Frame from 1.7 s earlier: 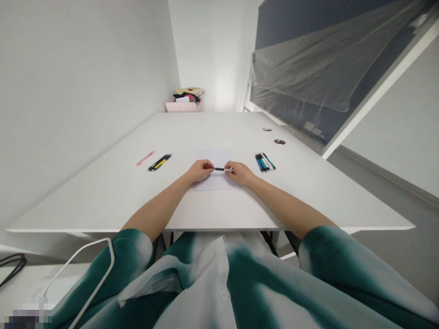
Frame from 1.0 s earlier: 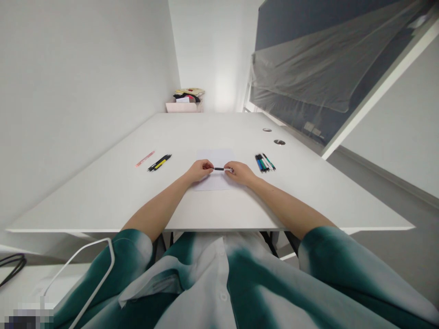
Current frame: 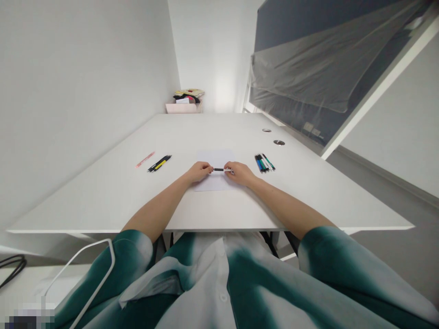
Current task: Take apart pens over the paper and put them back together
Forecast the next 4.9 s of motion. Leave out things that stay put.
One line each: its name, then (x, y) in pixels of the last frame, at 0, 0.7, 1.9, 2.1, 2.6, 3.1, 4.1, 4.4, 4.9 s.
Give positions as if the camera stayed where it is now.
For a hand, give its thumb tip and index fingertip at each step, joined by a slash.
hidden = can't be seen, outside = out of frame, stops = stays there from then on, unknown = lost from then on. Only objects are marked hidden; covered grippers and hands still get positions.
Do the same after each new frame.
black and white pen: (224, 170) (224, 170) (224, 170) (224, 170) (224, 171) (224, 171) (224, 164) (225, 160) (225, 160)
right hand: (226, 172)/(224, 169) (225, 173)/(223, 169) (226, 172)/(223, 169) (226, 172)/(223, 169) (226, 172)/(224, 171) (226, 173)/(223, 172) (230, 162)/(232, 164) (239, 146)/(230, 157) (238, 147)/(227, 158)

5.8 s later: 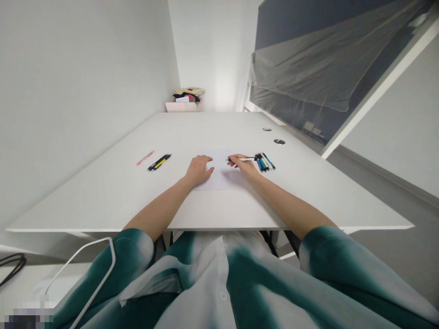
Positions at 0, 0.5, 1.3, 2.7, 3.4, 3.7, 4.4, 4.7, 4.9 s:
black and white pen: (242, 158) (244, 159) (242, 161) (225, 160) (224, 163) (219, 172) (221, 178) (236, 168) (255, 163)
right hand: (230, 157)/(228, 161) (234, 166)/(236, 168) (234, 167)/(235, 169) (240, 152)/(230, 158) (236, 157)/(228, 162) (222, 176)/(219, 173) (220, 180)/(214, 174) (233, 169)/(230, 164) (252, 162)/(252, 159)

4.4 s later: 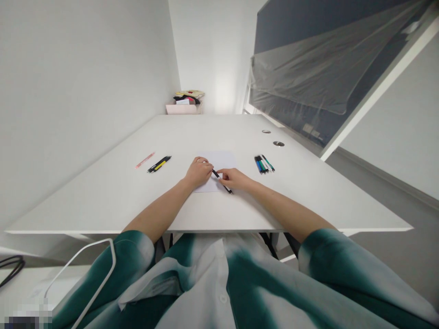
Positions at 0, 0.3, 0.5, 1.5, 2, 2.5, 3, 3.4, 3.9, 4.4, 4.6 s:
black and white pen: (221, 180) (235, 170) (254, 165) stops
left hand: (211, 171)/(215, 171) (210, 170)/(212, 162) (209, 170)/(209, 165) (209, 171)/(209, 168) (205, 171)/(206, 167) (205, 171)/(206, 168) (205, 172)/(206, 167) (205, 172)/(206, 167) (203, 169)/(203, 165) (179, 164)/(172, 159) (174, 164)/(169, 161)
right hand: (219, 182)/(214, 176) (233, 171)/(230, 166) (252, 164)/(251, 161) (255, 162)/(255, 161) (241, 163)/(240, 161) (233, 170)/(232, 167) stops

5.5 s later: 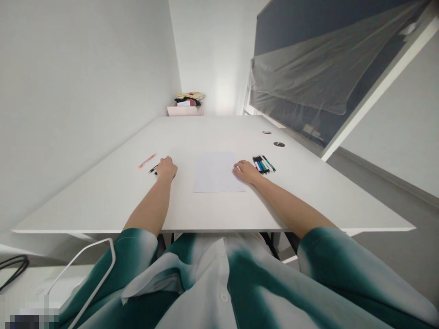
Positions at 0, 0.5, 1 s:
yellow and black pen: (163, 166) (183, 165) (215, 165)
left hand: (171, 166)/(171, 161) (185, 163)/(179, 151) (212, 163)/(204, 154)

